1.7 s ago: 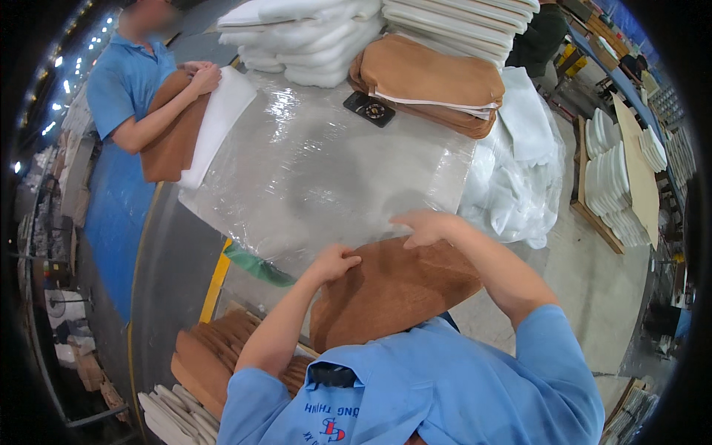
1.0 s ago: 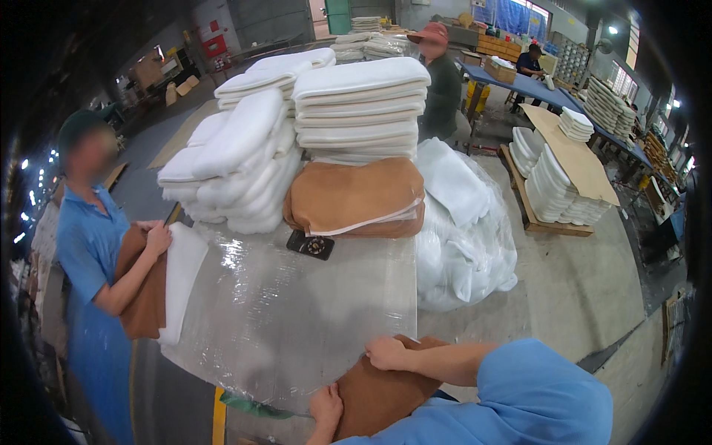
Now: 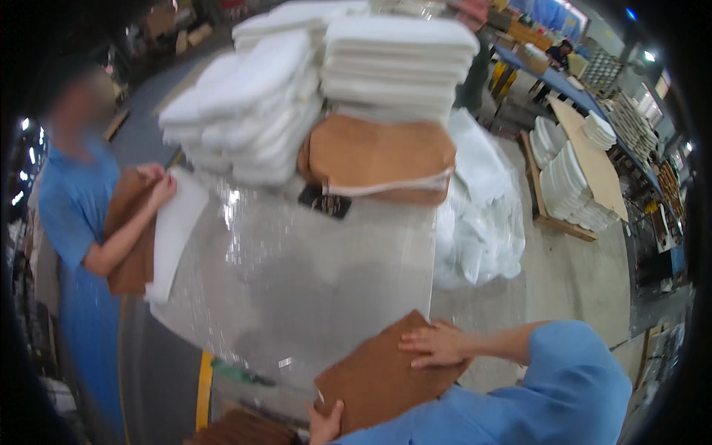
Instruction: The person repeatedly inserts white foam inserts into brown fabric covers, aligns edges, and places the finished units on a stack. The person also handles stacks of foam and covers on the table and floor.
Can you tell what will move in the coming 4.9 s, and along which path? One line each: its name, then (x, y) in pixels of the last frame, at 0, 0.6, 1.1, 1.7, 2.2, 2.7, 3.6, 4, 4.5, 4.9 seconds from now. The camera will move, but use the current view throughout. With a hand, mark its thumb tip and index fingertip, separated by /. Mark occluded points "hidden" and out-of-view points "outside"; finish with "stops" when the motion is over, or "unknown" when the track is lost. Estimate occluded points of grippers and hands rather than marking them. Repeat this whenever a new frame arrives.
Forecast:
brown fabric-covered cushion: (384, 376) (385, 362) (362, 329) (367, 323) (394, 360) (399, 377) (375, 347) (372, 340) (364, 345) (380, 342)
left hand: (335, 401)/(313, 399) (283, 382)/(287, 373) (252, 356)/(277, 342) (248, 353)/(274, 339) (265, 384)/(292, 382) (315, 395)/(314, 389) (247, 373)/(267, 356) (260, 365)/(280, 354) (271, 362)/(287, 353) (285, 364)/(292, 352)
right hand: (414, 366)/(404, 346) (474, 295)/(446, 310) (466, 284)/(441, 293) (459, 277)/(433, 292) (485, 311)/(457, 316) (445, 341)/(447, 342) (479, 258)/(440, 253) (462, 265)/(444, 255) (434, 291)/(439, 268) (448, 292)/(462, 286)

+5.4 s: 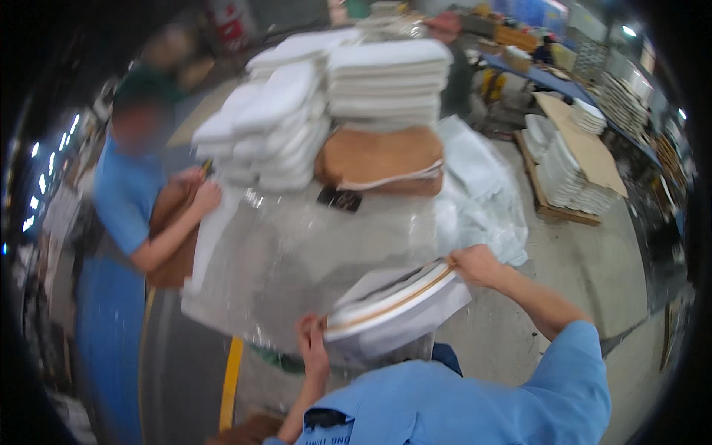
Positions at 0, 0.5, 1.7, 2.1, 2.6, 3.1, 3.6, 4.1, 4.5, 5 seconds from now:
brown fabric-covered cushion: (392, 308) (361, 309) (399, 287) (443, 268) (425, 293) (389, 330) (394, 348) (390, 347) (397, 346) (396, 336)
left hand: (314, 324)/(311, 314) (271, 287)/(283, 270) (362, 277)/(352, 229) (432, 336)/(421, 259) (364, 335)/(354, 298) (293, 343)/(310, 343) (325, 356)/(326, 354) (379, 318)/(371, 318) (376, 309)/(364, 316) (327, 321)/(326, 318)
right hand: (448, 264)/(455, 263) (455, 325)/(456, 329) (454, 309)/(440, 306) (485, 270)/(461, 258) (508, 280)/(488, 263) (481, 295)/(468, 311) (439, 309)/(443, 313) (426, 302)/(425, 303) (423, 302)/(424, 301) (455, 296)/(447, 301)

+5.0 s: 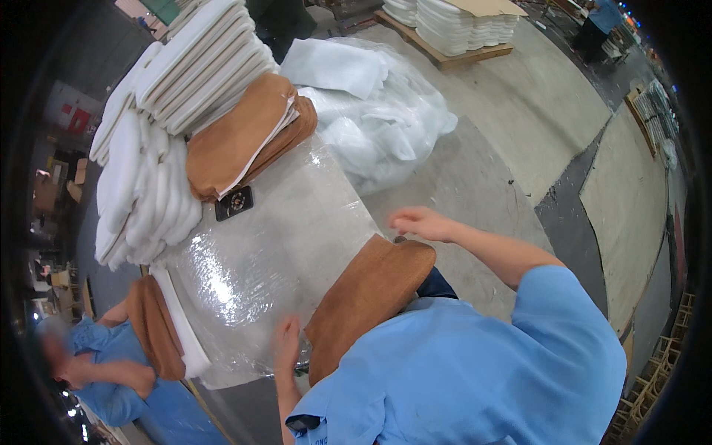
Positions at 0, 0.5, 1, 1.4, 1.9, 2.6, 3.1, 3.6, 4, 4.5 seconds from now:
brown fabric-covered cushion: (365, 295) (350, 298) (343, 293) (330, 265) (354, 250) (372, 320) (385, 312) (386, 312) (364, 302) (322, 279)
left hand: (299, 323)/(298, 318) (267, 369)/(289, 348) (263, 358)/(280, 341) (354, 359)/(316, 337) (368, 308)/(361, 282) (349, 320)/(346, 319) (347, 304)/(346, 306) (335, 300)/(332, 310) (306, 373)/(320, 365) (263, 350)/(273, 333)
right hand: (394, 221)/(390, 228) (408, 209)/(391, 235) (401, 199)/(384, 220) (343, 141)/(328, 154) (362, 258)/(353, 216) (394, 324)/(358, 328) (353, 281)/(358, 276) (341, 283)/(343, 278) (366, 212)/(366, 231) (341, 177)/(325, 202)

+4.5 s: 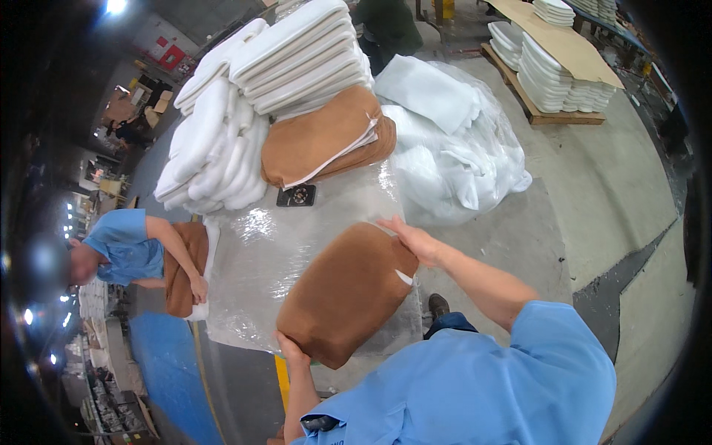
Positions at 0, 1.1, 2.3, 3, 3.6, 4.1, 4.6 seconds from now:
brown fabric-covered cushion: (347, 293) (350, 288) (367, 274) (359, 262) (356, 259) (364, 264) (361, 254)
left hand: (272, 329)/(288, 318) (345, 352)/(359, 348) (323, 215)/(321, 198) (319, 206)/(317, 195) (317, 197)/(316, 192) (317, 197)/(319, 198) (316, 200)/(319, 200)
right hand: (395, 213)/(375, 228) (336, 184)/(337, 175) (331, 214)/(339, 211) (326, 188)/(328, 198) (326, 185)/(326, 196) (318, 207)/(325, 205) (316, 180)/(318, 189)

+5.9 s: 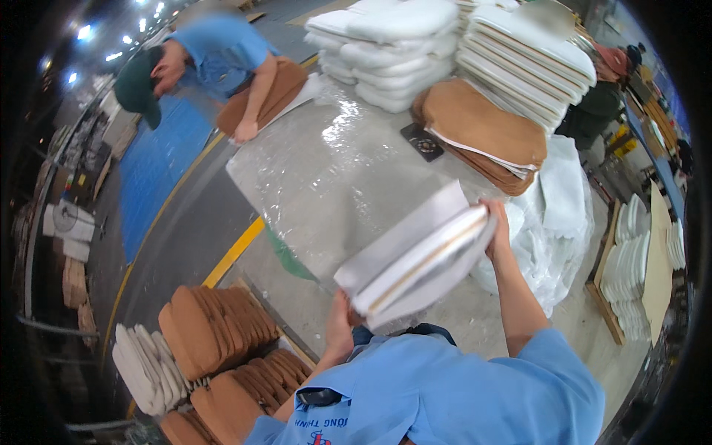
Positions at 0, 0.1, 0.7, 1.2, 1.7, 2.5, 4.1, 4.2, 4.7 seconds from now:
brown fabric-covered cushion: (417, 258) (418, 278) (406, 280) (408, 295) (320, 374) (196, 411) hidden hidden hidden
left hand: (338, 297)/(344, 288) (334, 297)/(347, 292) (315, 284)/(336, 277) (349, 308)/(346, 301) (312, 398)/(262, 370) (200, 423)/(206, 409) (327, 369)/(328, 365) (349, 347)/(350, 342) (377, 257)/(380, 253)
right hand: (491, 201)/(483, 204) (494, 235)/(488, 239) (505, 214)/(486, 220) (470, 262)/(468, 252) (353, 390)/(333, 320) (303, 332)/(308, 324) (504, 387)/(502, 386) (508, 377)/(506, 375) (519, 321)/(516, 323)

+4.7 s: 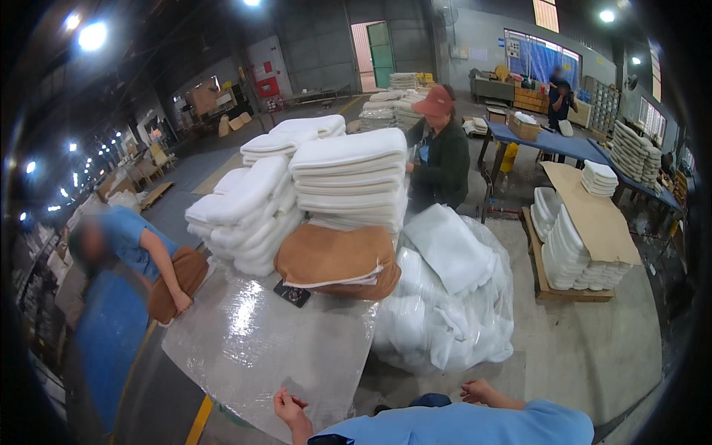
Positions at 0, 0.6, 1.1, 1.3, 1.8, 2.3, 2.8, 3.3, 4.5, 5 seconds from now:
white foam insert: (349, 149) (349, 149) (345, 152) (341, 148) (344, 150) (293, 343) (316, 413) stops
left hand: (283, 395)/(285, 391) (268, 397)/(270, 396) (301, 409)/(303, 408) (298, 409)/(301, 409) (297, 412)/(299, 410) (221, 408)/(235, 403) (245, 441)/(260, 439) (237, 434)/(256, 437) (326, 431)/(315, 412) (320, 437)/(316, 419)
right hand: (459, 386)/(458, 388) (412, 153)/(414, 158) (393, 135)/(398, 145) (383, 124)/(385, 135) (391, 141)/(398, 138) (366, 310)/(361, 294) (366, 395)/(365, 382) (363, 363)/(364, 369) (325, 425)/(313, 404) (323, 423)/(310, 406)

